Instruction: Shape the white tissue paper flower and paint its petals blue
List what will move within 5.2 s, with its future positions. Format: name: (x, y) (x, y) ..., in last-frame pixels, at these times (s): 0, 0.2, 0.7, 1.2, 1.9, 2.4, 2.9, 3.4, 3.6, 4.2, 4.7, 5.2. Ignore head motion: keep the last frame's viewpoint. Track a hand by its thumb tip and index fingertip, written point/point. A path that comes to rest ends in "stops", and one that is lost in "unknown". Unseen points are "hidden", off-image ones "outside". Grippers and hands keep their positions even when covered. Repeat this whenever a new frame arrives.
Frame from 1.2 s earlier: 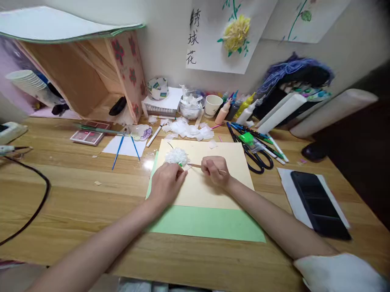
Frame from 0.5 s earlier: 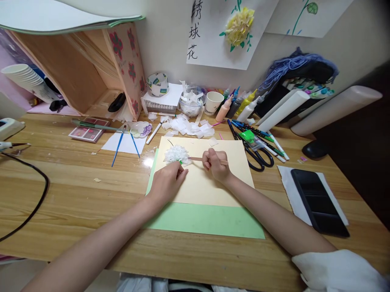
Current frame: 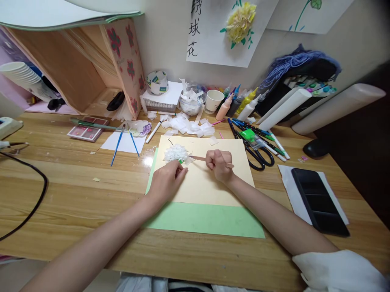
pointed wooden craft stick: (210, 161) (207, 161) (209, 162) (206, 158) (206, 151) (202, 152) (201, 144) (219, 142) (219, 141) (199, 155) (202, 171) (202, 168)
small white tissue piece: (213, 140) (213, 140) (213, 140) (213, 140) hidden hidden hidden (210, 144) (209, 144) (187, 165) (184, 165) (185, 162)
left hand: (184, 169)/(180, 172) (186, 170)/(186, 166) (186, 170)/(187, 163) (186, 170)/(187, 164) (186, 170)/(187, 163) (186, 170)/(187, 163) (185, 171)/(186, 164) (184, 170)/(185, 164) (184, 171)/(184, 171) (182, 167)/(180, 168) (181, 164)/(178, 166) (183, 164)/(179, 164)
right hand: (214, 150)/(213, 170) (210, 150)/(209, 170) (211, 152)/(211, 171) (207, 146)/(207, 168) (209, 132)/(209, 158) (202, 135)/(203, 159) (197, 121)/(204, 145) (214, 146)/(213, 145) (213, 144)/(214, 145) (192, 163)/(192, 161) (205, 169)/(195, 176) (200, 167)/(195, 173)

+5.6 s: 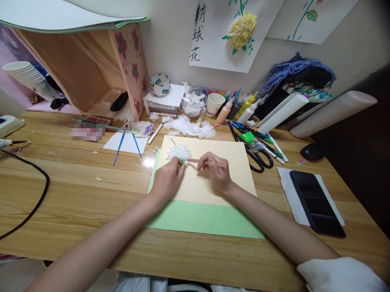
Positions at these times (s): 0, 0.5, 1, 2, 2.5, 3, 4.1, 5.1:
pointed wooden craft stick: (206, 163) (207, 164) (206, 166) (223, 148) (218, 157) (217, 108) (194, 124) (207, 161)
small white tissue piece: hidden hidden hidden hidden hidden hidden (188, 127) (191, 164)
left hand: (184, 164)/(181, 166) (184, 165)/(182, 166) (184, 165)/(181, 165) (182, 163)/(180, 167) (181, 163)/(179, 169) (179, 164)/(179, 172) (178, 164)/(179, 174) (184, 165)/(185, 166)
right hand: (208, 155)/(200, 168) (211, 157)/(202, 170) (207, 159)/(200, 172) (231, 135)/(218, 150) (214, 163)/(213, 164) (210, 109)/(209, 109) (193, 126)/(190, 129) (198, 165)/(201, 166)

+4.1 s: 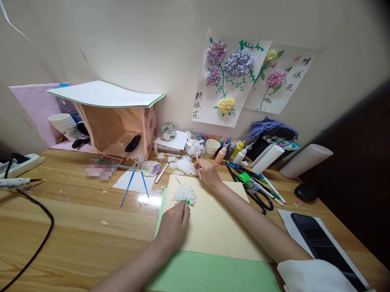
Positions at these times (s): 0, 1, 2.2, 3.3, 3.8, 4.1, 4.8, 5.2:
pointed wooden craft stick: (198, 165) (214, 203) (209, 214) (221, 180) (227, 195) (224, 196) (231, 196) (212, 212)
small white tissue piece: (193, 168) (198, 205) (190, 202) hidden hidden hidden hidden hidden
small white tissue piece: hidden hidden (217, 195) hidden (214, 192) (205, 200) (194, 206) (189, 204)
left hand: (186, 205)/(187, 217) (192, 207)/(192, 208) (188, 202)/(185, 204) (184, 200)/(180, 212) (183, 199)/(180, 212) (192, 206)/(192, 202) (189, 206)/(189, 208) (184, 202)/(182, 205)
right hand: (197, 167)/(195, 170) (206, 207)/(208, 209) (207, 212)/(201, 216) (218, 178)/(216, 182) (219, 193)/(219, 193) (213, 198)/(217, 197) (219, 190)/(217, 194) (211, 208)/(205, 221)

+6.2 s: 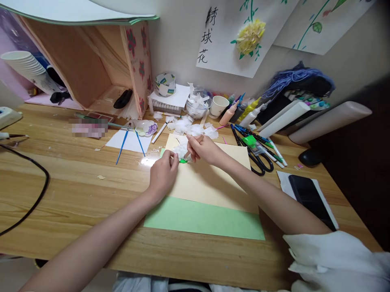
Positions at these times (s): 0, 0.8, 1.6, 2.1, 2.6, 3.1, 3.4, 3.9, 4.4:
pointed wooden craft stick: (191, 150) (199, 155) (195, 152) (216, 143) (213, 155) (200, 157) (208, 168) (199, 166) (194, 157)
small white tissue piece: hidden hidden hidden hidden (198, 163) (187, 165) (184, 161) (183, 160) hidden
left hand: (177, 156)/(176, 161) (179, 157)/(177, 164) (178, 156)/(177, 164) (177, 156)/(176, 166) (178, 158)/(179, 163) (182, 162)/(181, 163) (178, 159)/(177, 162) stops
right hand: (184, 136)/(193, 155) (192, 144)/(197, 165) (187, 139)/(196, 161) (204, 147)/(210, 148) (202, 161)/(207, 159) (191, 163)/(195, 161) (209, 163)/(201, 176) (197, 162)/(197, 174) (193, 143)/(197, 167)

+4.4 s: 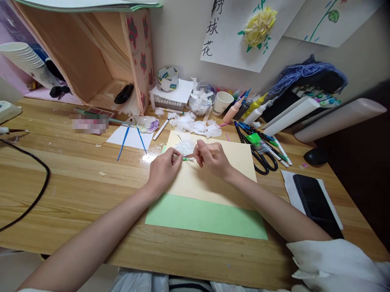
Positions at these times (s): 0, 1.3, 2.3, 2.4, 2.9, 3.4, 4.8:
pointed wooden craft stick: (197, 154) (201, 137) (205, 143) (202, 152) (198, 161) (208, 173) (199, 171)
small white tissue piece: hidden hidden (190, 148) (187, 152) (188, 166) (183, 165) hidden
left hand: (181, 157)/(179, 158) (173, 151)/(170, 162) (176, 153)/(178, 154) (182, 156)/(183, 150) (188, 167)/(186, 168) (180, 163)/(179, 165) (167, 151)/(168, 161)
right hand: (196, 140)/(200, 164) (195, 142)/(195, 139) (195, 148)/(199, 146) (194, 158)/(196, 155) (193, 170)/(194, 168) (211, 171)/(203, 182) (197, 169)/(195, 178)

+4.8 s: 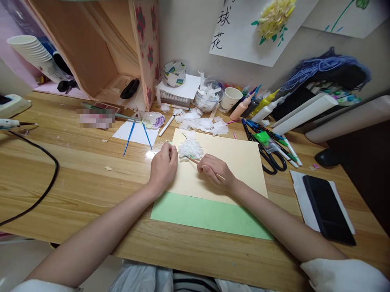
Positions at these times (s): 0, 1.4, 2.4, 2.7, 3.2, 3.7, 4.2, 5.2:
pointed wooden craft stick: (206, 169) (198, 145) (194, 132) (205, 129) (205, 160) (215, 175) (205, 171) (195, 146)
small white tissue piece: hidden hidden hidden (193, 133) (193, 162) (189, 164) (187, 160) hidden
left hand: (173, 147)/(173, 157) (175, 149)/(175, 154) (174, 151)/(174, 157) (174, 149)/(175, 153) (189, 166)/(189, 168) (185, 160)/(183, 163) (184, 156)/(183, 158) (168, 152)/(172, 154)
right hand: (204, 167)/(201, 176) (197, 127)/(197, 151) (192, 136)/(190, 138) (199, 134)/(199, 132) (200, 167)/(200, 164) (211, 172)/(213, 185) (199, 168)/(203, 179) (187, 128)/(198, 152)

